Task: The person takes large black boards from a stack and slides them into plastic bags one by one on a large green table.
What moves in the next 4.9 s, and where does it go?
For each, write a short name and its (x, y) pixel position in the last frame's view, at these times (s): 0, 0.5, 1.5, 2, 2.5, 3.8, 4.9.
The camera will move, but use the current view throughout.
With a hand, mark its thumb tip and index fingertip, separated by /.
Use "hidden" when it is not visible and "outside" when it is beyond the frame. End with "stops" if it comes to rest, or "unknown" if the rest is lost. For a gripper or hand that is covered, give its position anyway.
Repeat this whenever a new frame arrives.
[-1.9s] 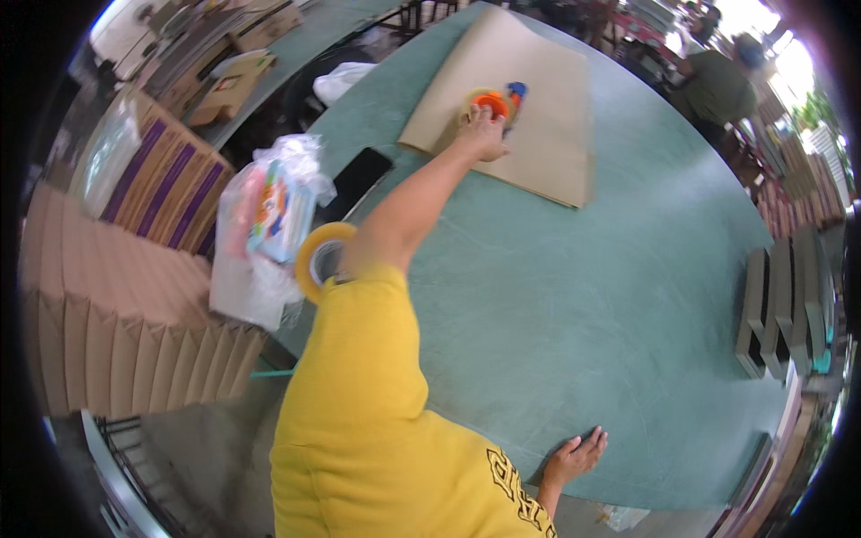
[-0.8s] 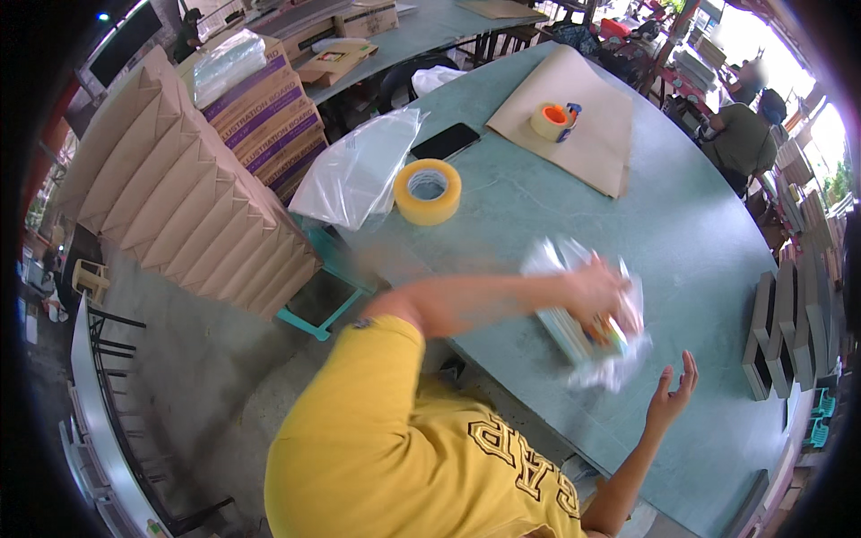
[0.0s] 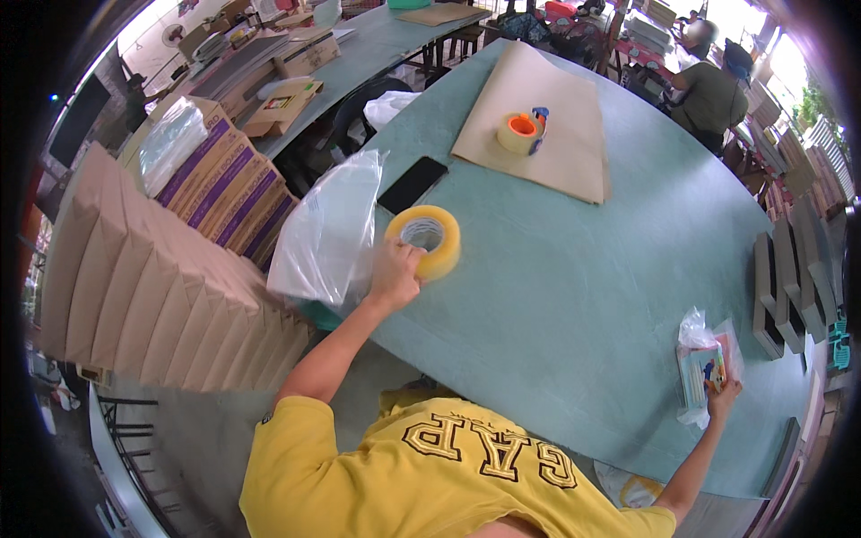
yellow packing tape roll: (422, 242) (417, 125) stops
stack of clear plastic bags: (327, 231) (327, 231) (357, 200) (544, 329) (542, 325) (601, 366) (601, 366)
clear plastic wrapper: hidden hidden (354, 201) (547, 329) (541, 325) (464, 265) (542, 504)
left hand: (419, 275)/(419, 250) (423, 150)/(420, 129) (342, 177)/(349, 167) (514, 379)/(524, 369) (460, 269)/(462, 248) (493, 309)/(501, 284) (543, 514)/(563, 495)
right hand: (705, 388)/(726, 371) (624, 362)/(643, 348) (599, 382)/(615, 373) (610, 376)/(614, 370) (610, 374)/(620, 368) (522, 307)/(529, 298) (571, 499)/(579, 491)

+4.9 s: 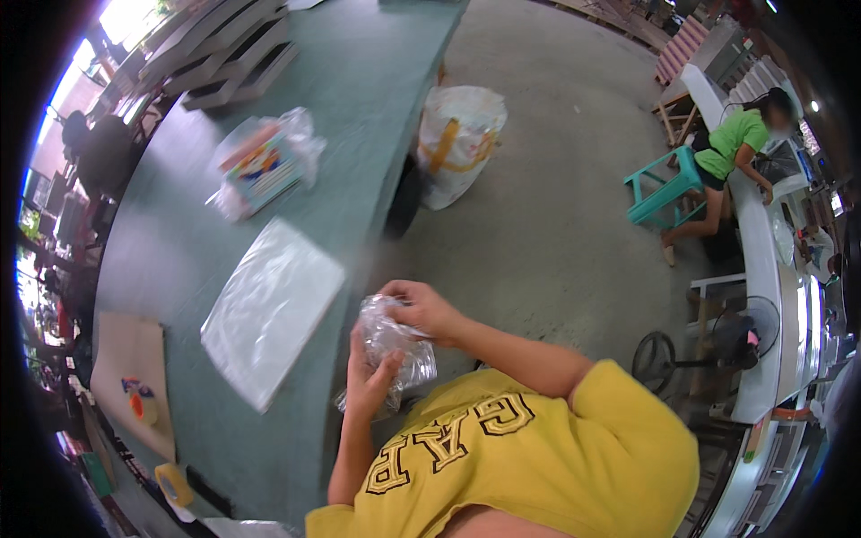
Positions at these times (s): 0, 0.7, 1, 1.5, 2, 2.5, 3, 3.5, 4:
clear plastic wrapper: (393, 350) (461, 179) (507, 146) (453, 171) (467, 186) (490, 233) (435, 508) outside outside
left hand: (396, 352)/(381, 325) (459, 175)/(456, 184) (498, 154)/(503, 158) (443, 174)/(449, 177) (382, 174)/(379, 180) (470, 209)/(437, 215) (446, 512)/(435, 520) outside (243, 535)/(244, 531)
right hand: (380, 316)/(375, 305) (554, 190)/(553, 185) (506, 150)/(497, 151) (450, 175)/(443, 179) (473, 170)/(467, 173) (460, 234)/(460, 239) (455, 500)/(423, 507) outside (266, 518)/(253, 508)

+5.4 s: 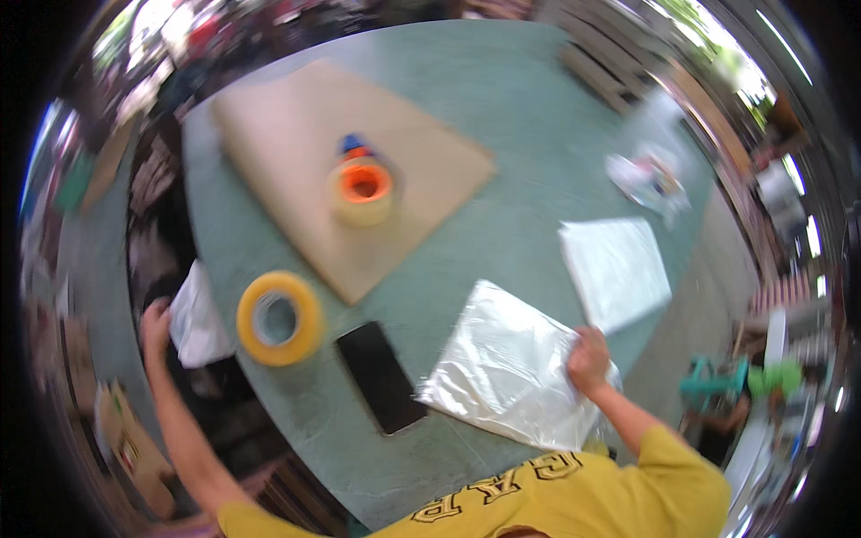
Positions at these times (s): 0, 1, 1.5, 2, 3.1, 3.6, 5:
stack of clear plastic bags: (616, 270) (611, 272) (614, 247) (602, 263) (613, 265) stops
flat pack of clear plastic bags: (509, 370) (594, 358) stops
left hand: (166, 311)/(163, 299) (607, 321)/(604, 298) (617, 257)/(613, 248) (615, 242)/(603, 251) (611, 249)/(606, 247) (561, 300)/(554, 301) (588, 327)/(576, 331)
right hand: (579, 347)/(577, 335) (633, 268)/(631, 251) (650, 249)/(640, 249) (643, 262)/(632, 253) (629, 241)/(612, 240) (630, 216)/(621, 218) (633, 217)/(625, 207)

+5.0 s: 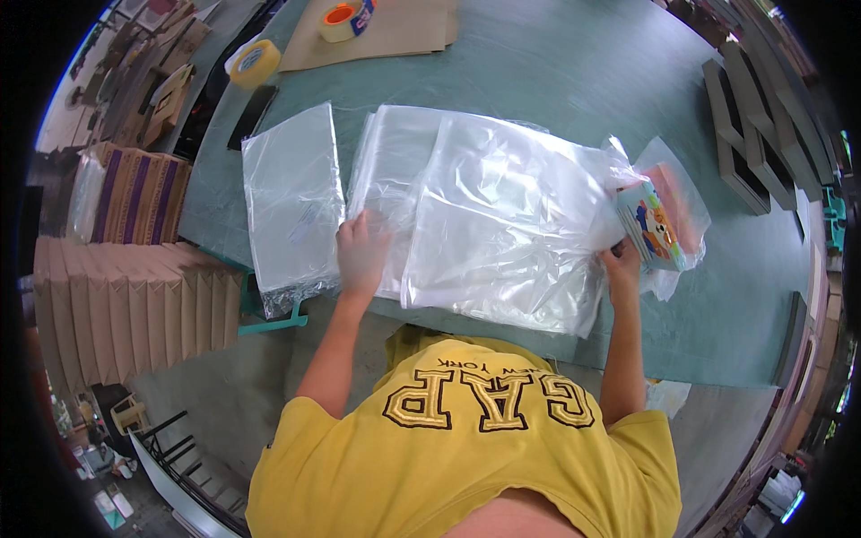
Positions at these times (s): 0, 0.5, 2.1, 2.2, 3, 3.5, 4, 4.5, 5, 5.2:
stack of clear plastic bags: (484, 218) (475, 218) (484, 165) (501, 141) (651, 234) (620, 229) (659, 253) (635, 236) (653, 271) (629, 228)
left hand: (385, 235)/(371, 222) (375, 217)/(364, 200) (443, 79)/(450, 74) (496, 47)/(492, 41) (646, 221)/(638, 213) (639, 277)/(627, 253) (671, 210)/(653, 187) (577, 134)/(566, 119) (718, 227)/(708, 162) (545, 172)/(534, 132)
right hand: (598, 248)/(606, 233) (566, 242)/(603, 226) (563, 211)/(559, 183) (573, 203)/(569, 174) (712, 266)/(730, 263) (627, 286)/(631, 259) (691, 252)/(686, 238) (787, 309)/(785, 296) (776, 261)/(765, 247) (651, 262)/(655, 244)

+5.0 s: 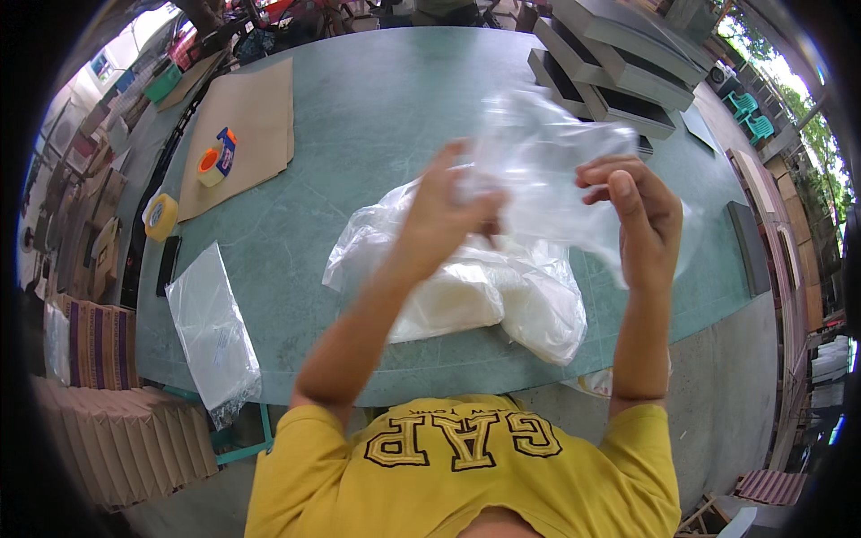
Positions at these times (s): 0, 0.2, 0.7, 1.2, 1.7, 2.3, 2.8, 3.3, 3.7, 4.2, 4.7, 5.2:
stack of clear plastic bags: (457, 285) (450, 256) (470, 280) (508, 289) (506, 301) (506, 301) (506, 301) (506, 301) (506, 301) (462, 296) (324, 274) (308, 268)
bundle of black boards: (630, 34) (630, 34) (630, 34) (630, 34) (630, 34) (631, 36) (646, 63) (675, 237) (650, 289) (610, 283) (536, 249) (488, 260)
left hand: (504, 208)/(478, 153) (362, 245)/(348, 215) (470, 318)/(461, 292) (503, 348)/(507, 296) (586, 89)/(566, 89) (588, 15)/(557, 5) (583, 8)/(559, 17) (681, 213)/(646, 218) (620, 276)/(597, 298) (539, 314)/(531, 254) (314, 285)/(315, 228) (302, 268)/(293, 214)
right hand: (585, 193)/(567, 189) (485, 275)/(489, 256) (516, 339)/(519, 300) (563, 319)/(561, 294) (634, 286)/(626, 250) (662, 232)/(662, 215) (692, 112)/(681, 109) (736, 294)/(716, 280) (707, 333)/(685, 318) (673, 323)/(661, 320) (605, 291)/(596, 291) (560, 307)/(561, 305)

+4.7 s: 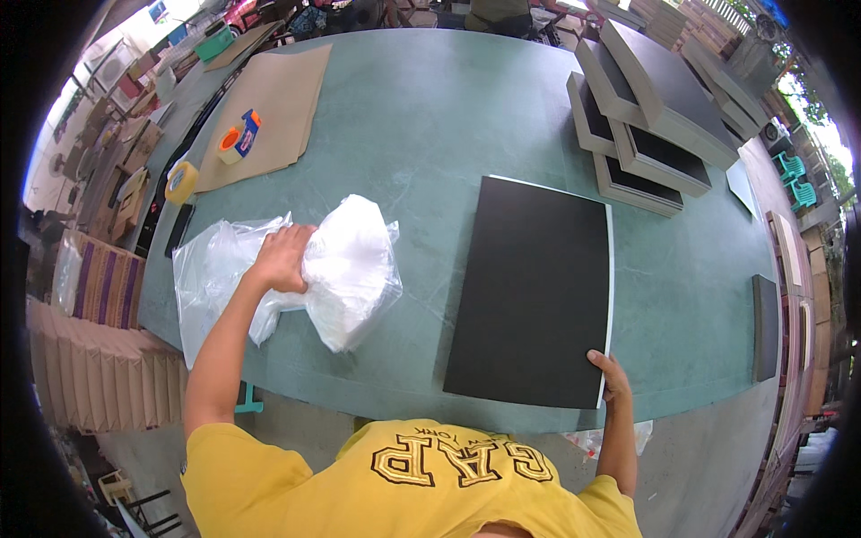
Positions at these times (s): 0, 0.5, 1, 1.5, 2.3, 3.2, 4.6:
stack of clear plastic bags: (316, 273) (298, 265) (292, 261) (290, 255) stops
bundle of black boards: (531, 293) (476, 295) (462, 295) (475, 291) stops
single clear plastic bag: hidden hidden hidden (419, 354) (464, 303) (445, 276) (435, 330)
left hand: (298, 285)/(309, 231) (289, 268)/(289, 215) (241, 233)/(240, 224) (417, 246)/(413, 234) (437, 319)/(442, 278) (411, 258)/(395, 227) (356, 222)/(361, 218)
right hand: (590, 357)/(584, 350) (533, 364)/(540, 358) (526, 314)/(540, 286) (459, 346)/(448, 325) (621, 278)/(599, 272) (522, 363)/(527, 346) (473, 324)/(490, 282)

